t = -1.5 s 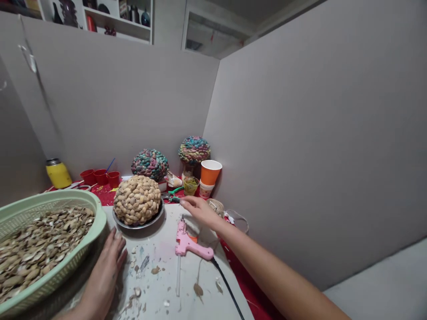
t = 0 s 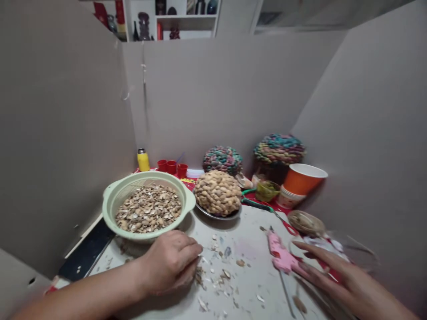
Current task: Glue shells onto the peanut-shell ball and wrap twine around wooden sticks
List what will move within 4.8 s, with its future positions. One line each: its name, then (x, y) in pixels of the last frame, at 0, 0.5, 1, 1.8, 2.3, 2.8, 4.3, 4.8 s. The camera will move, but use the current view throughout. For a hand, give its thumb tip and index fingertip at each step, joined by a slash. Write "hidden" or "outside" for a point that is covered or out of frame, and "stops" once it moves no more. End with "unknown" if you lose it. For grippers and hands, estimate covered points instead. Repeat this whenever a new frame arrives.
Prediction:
green colander of shells: (148, 207) (150, 208) (152, 203) (177, 161) (179, 159) (178, 157) (176, 160) (166, 160)
left hand: (199, 261)/(211, 255) (124, 173)/(115, 165) (95, 171)/(105, 170) unknown
right hand: (300, 265)/(290, 245) (187, 222)/(184, 228) (176, 216)/(170, 214) (202, 179)/(195, 173) (204, 176)/(198, 172) (205, 173)/(198, 168) (206, 178)/(199, 172) (199, 179)/(191, 173)

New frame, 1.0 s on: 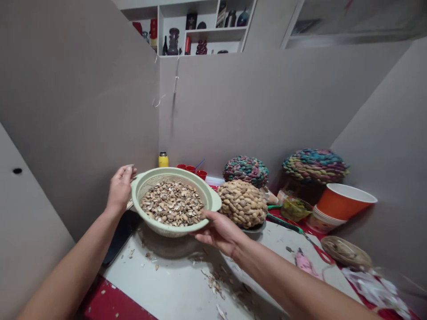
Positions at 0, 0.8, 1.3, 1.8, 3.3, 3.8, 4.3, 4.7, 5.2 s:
green colander of shells: (173, 202) (201, 165) (204, 163) (203, 161) (202, 164) (194, 163) (196, 162) (185, 165) (173, 187)
right hand: (198, 217)/(191, 214) (230, 184)/(222, 178) (232, 182)/(225, 177) (232, 179)/(226, 174) (234, 184)/(226, 178) (228, 184)/(219, 178) (227, 185)/(218, 179) (212, 186)/(210, 183) (191, 200)/(188, 198)

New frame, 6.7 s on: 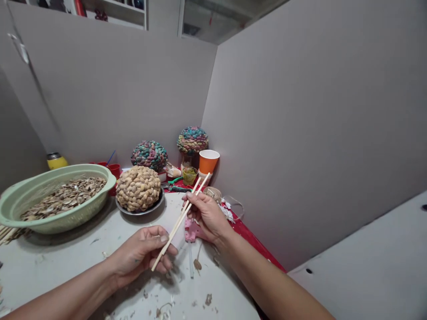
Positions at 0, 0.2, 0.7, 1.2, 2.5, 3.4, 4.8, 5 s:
tan wooden stick: (176, 224) (179, 224) (177, 230) (177, 232) (166, 249) (163, 244) (165, 254) (167, 252)
pale wooden stick: (181, 221) (182, 222) (181, 231) (180, 233) (173, 246) (173, 242) (171, 253) (171, 251)
left hand: (171, 237)/(166, 242) (173, 235)/(173, 240) (173, 244)/(174, 249) (173, 244)/(172, 249) (173, 238)/(171, 247) (169, 232)/(167, 239) (173, 239)/(177, 246) (173, 238)/(175, 245)
right hand: (186, 193)/(183, 200) (185, 202)/(181, 206) (181, 213)/(177, 215) (181, 216)/(179, 217) (174, 223)/(174, 228) (176, 222)/(174, 216) (168, 236)/(173, 236) (169, 234)/(175, 234)

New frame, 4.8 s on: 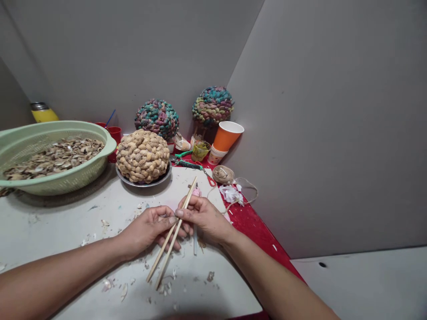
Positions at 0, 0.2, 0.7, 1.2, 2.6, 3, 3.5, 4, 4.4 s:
pale wooden stick: (177, 232) (177, 229) (178, 223) (177, 228) (172, 232) (172, 230) (178, 228) (178, 232) (176, 232)
right hand: (175, 214)/(179, 213) (176, 212)/(181, 212) (179, 206)/(182, 209) (176, 214)/(181, 214) (176, 208)/(182, 216) (177, 207)/(182, 216) (182, 202)/(188, 210) (180, 204)/(187, 213) (180, 206)/(184, 213)

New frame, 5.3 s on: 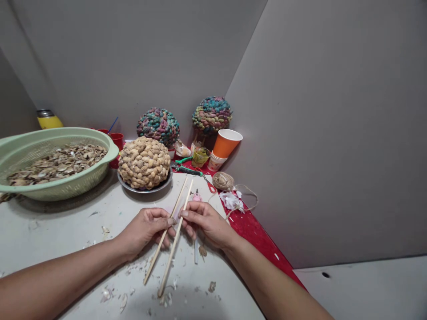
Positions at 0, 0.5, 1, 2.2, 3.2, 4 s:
tan wooden stick: (165, 230) (161, 219) (163, 219) (170, 230) stops
pale wooden stick: (177, 236) (177, 234) (176, 233) (164, 240) stops
left hand: (178, 220)/(174, 228) (173, 212)/(172, 220) (173, 213)/(171, 215) (177, 220)/(173, 224) (178, 222)/(173, 224) (179, 224)/(174, 228)
right hand: (180, 213)/(182, 221) (179, 211)/(183, 221) (179, 208)/(181, 215) (235, 189)/(233, 193) (235, 179)/(233, 188) (239, 170)/(243, 177)

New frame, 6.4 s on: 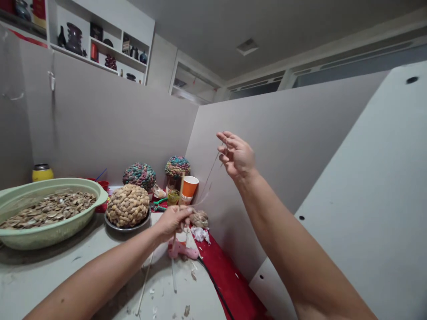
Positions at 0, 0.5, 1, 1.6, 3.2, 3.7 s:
tan wooden stick: (178, 215) (162, 198) (162, 221) (148, 224) (160, 234) (170, 222)
ball of jute twine: (199, 219) (197, 216) (203, 216) (208, 216) (214, 216) (214, 215)
left hand: (196, 207)/(195, 214) (177, 191)/(180, 200) (175, 210)/(181, 223) (159, 211)/(169, 222) (176, 226)/(179, 248) (184, 218)/(189, 241)
right hand: (225, 140)/(225, 135) (197, 193)/(200, 193) (184, 228)/(186, 242) (240, 237)/(235, 236) outside outside

